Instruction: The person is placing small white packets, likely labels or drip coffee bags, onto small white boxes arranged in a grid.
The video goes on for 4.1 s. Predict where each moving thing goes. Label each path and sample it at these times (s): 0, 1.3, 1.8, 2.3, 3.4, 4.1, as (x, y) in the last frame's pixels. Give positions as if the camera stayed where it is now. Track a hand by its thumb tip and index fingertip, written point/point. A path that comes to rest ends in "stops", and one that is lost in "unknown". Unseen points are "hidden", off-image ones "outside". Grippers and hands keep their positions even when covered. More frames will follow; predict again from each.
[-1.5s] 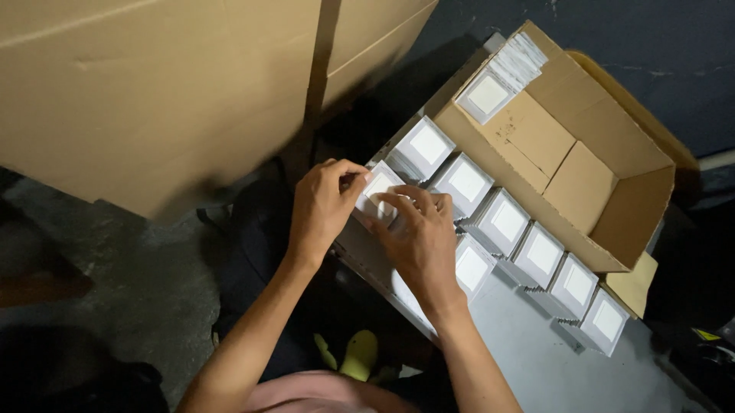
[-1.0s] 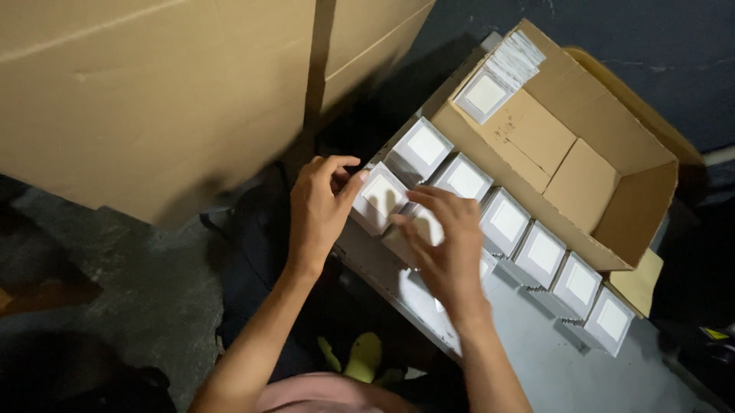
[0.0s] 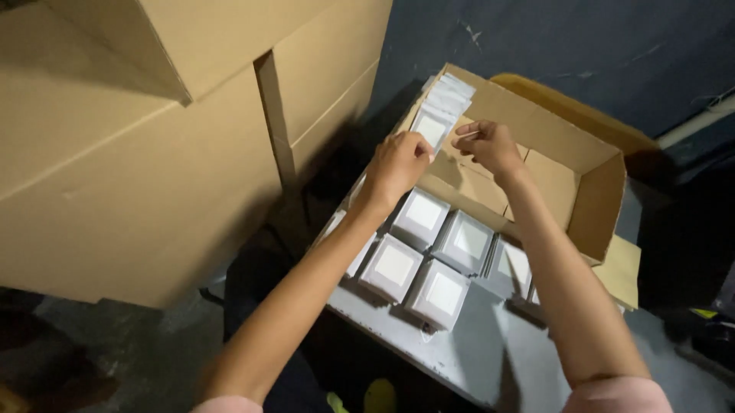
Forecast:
white drip coffee bag packet: (430, 128) (463, 240) (482, 271) (462, 268) (472, 264) (470, 270)
left hand: (425, 153)/(431, 155) (474, 215)/(463, 215) (484, 284)/(476, 272) (477, 283)/(462, 269) (482, 289)/(464, 275) (488, 288)/(455, 262)
right hand: (457, 145)/(460, 134) (491, 235)/(499, 214) (494, 271)/(499, 268) (473, 290)/(477, 269) (478, 289)/(484, 286) (478, 288)/(487, 272)

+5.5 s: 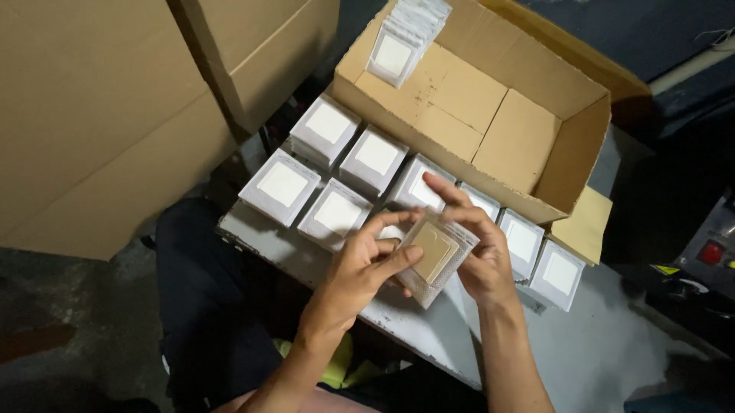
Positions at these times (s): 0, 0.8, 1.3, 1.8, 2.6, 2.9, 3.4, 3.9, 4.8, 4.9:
white drip coffee bag packet: (432, 255) (421, 251) (435, 263) (438, 249) (417, 265) (419, 270) (419, 267) (419, 265) (404, 237) (406, 237)
left hand: (423, 249)/(421, 220) (414, 253)/(410, 244) (418, 254)/(417, 249) (425, 249)/(412, 246) (404, 241)/(394, 212) (405, 244)/(391, 218) (402, 240)/(403, 241) (414, 249)/(408, 235) (406, 254)/(369, 189) (402, 254)/(369, 189)
right hand: (449, 250)/(442, 220) (456, 221)/(443, 216) (420, 243)/(427, 236) (428, 241)/(444, 211) (424, 242)/(428, 210) (421, 238)/(431, 202) (431, 227)/(441, 197) (417, 235)/(433, 198) (426, 224)/(442, 190) (429, 225)/(446, 192)

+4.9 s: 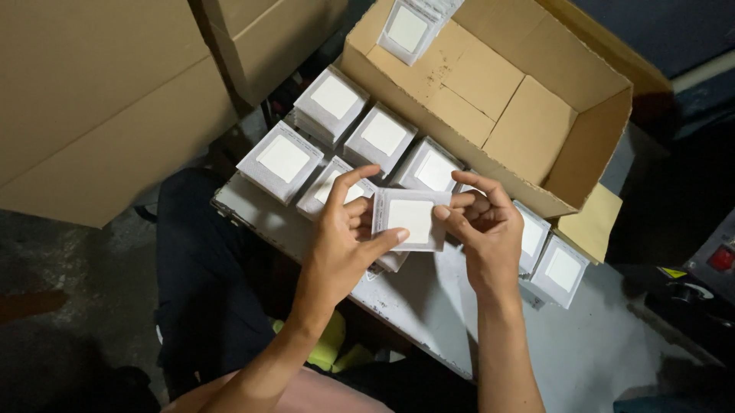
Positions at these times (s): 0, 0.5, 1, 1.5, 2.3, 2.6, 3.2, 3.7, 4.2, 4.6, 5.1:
white drip coffee bag packet: (410, 220) (398, 199) (412, 203) (412, 222) (425, 224) (420, 228) (455, 211) (441, 268) (435, 265) stops
left hand: (405, 237)/(374, 166) (418, 232)/(363, 152) (404, 233)/(377, 159) (403, 227)/(392, 217) (430, 238)/(399, 214) (423, 235)/(406, 223) (392, 250)/(390, 233) (405, 258)/(409, 241) (399, 252)/(406, 226) stops
right hand: (435, 209)/(456, 175) (419, 229)/(431, 186) (420, 226)/(441, 181) (416, 225)/(423, 212) (432, 220)/(443, 220) (423, 224)/(434, 222) (461, 227)/(502, 182) (452, 276)/(472, 264) (448, 278)/(467, 265) (431, 284)/(458, 262) (431, 282)/(453, 264)

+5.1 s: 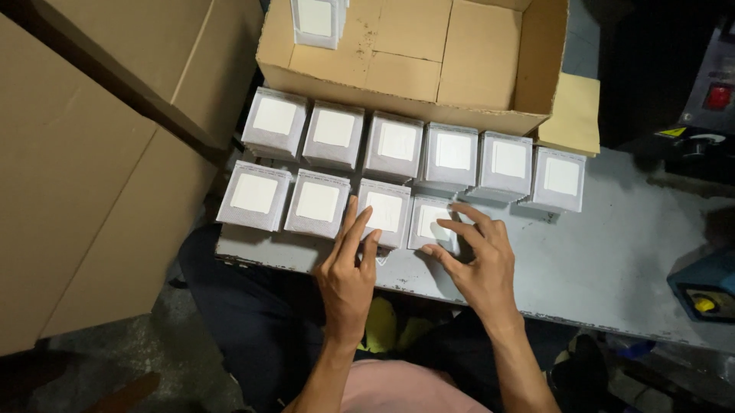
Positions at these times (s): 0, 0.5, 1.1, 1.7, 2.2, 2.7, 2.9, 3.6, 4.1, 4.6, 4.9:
left hand: (380, 233)/(369, 207) (369, 233)/(360, 207) (367, 238)/(363, 207) (352, 240)/(344, 226) (263, 234)/(288, 233) (267, 220)/(266, 220) (261, 222)/(260, 221) (263, 231)/(264, 231) (271, 236)/(272, 235) (272, 248)/(277, 245) (270, 257)/(275, 256)
right hand: (425, 247)/(438, 222) (401, 274)/(427, 212) (377, 287)/(406, 212) (447, 260)/(474, 221) (490, 241)/(472, 257) (473, 233)/(458, 252) (472, 233)/(457, 254) (472, 243)/(456, 260) (474, 249)/(458, 268) (474, 261)/(460, 281) (487, 270)/(469, 286)

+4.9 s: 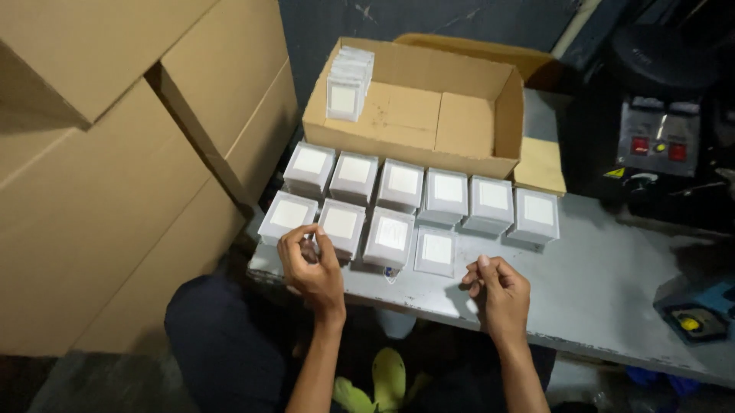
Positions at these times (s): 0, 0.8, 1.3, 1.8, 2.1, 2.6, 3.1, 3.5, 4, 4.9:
white drip coffee bag packet: (342, 99) (342, 99) (342, 99) (342, 99) (342, 99) (342, 99) (349, 96) (359, 80) (413, 111) (485, 250)
left hand: (313, 230)/(317, 230) (324, 244)/(325, 243) (322, 240)/(324, 238) (336, 83)/(345, 72) (322, 88)/(338, 87) (340, 92)/(342, 87) (336, 82)/(337, 82) (354, 67)/(350, 60) (413, 84)/(407, 84) (487, 262)/(466, 221)
right hand: (482, 256)/(469, 275) (433, 286)/(444, 262) (467, 275)/(464, 261) (469, 269)/(462, 265) (469, 269)/(463, 265) (468, 267)/(462, 265) (469, 266)/(465, 260) (471, 267)/(465, 261) (476, 265)/(473, 257) (496, 258)/(494, 259)

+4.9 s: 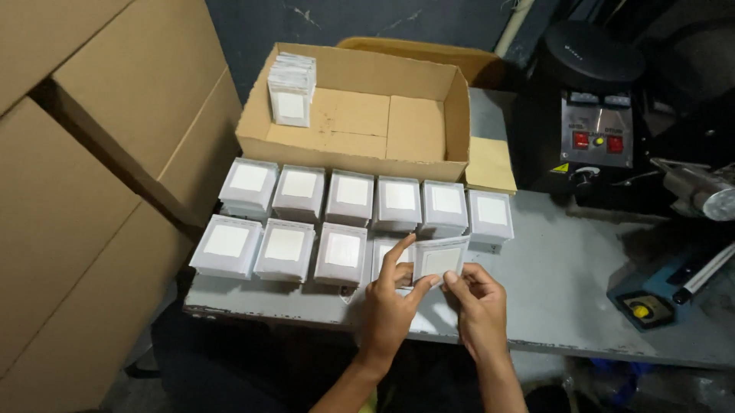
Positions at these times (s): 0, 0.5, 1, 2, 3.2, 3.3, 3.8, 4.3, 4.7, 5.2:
white drip coffee bag packet: (440, 262) (431, 260) (444, 276) (438, 265) (446, 264) (444, 263) (454, 277) (435, 260) (434, 254) (433, 250)
left hand: (437, 281)/(412, 239) (430, 279)/(407, 254) (440, 289)/(423, 268) (433, 287)/(421, 269) (432, 281)/(423, 301) (426, 275)/(424, 296) (430, 277)/(435, 307) (418, 269)/(419, 284) (427, 264)/(414, 289) (419, 262)/(418, 274)
right hand: (448, 274)/(447, 274) (442, 273)/(441, 268) (447, 269)/(444, 262) (437, 278)/(441, 268) (455, 270)/(459, 263) (460, 267)/(458, 264) (446, 283)/(448, 249) (433, 269)/(436, 253) (436, 270)/(442, 248) (443, 267)/(443, 251)

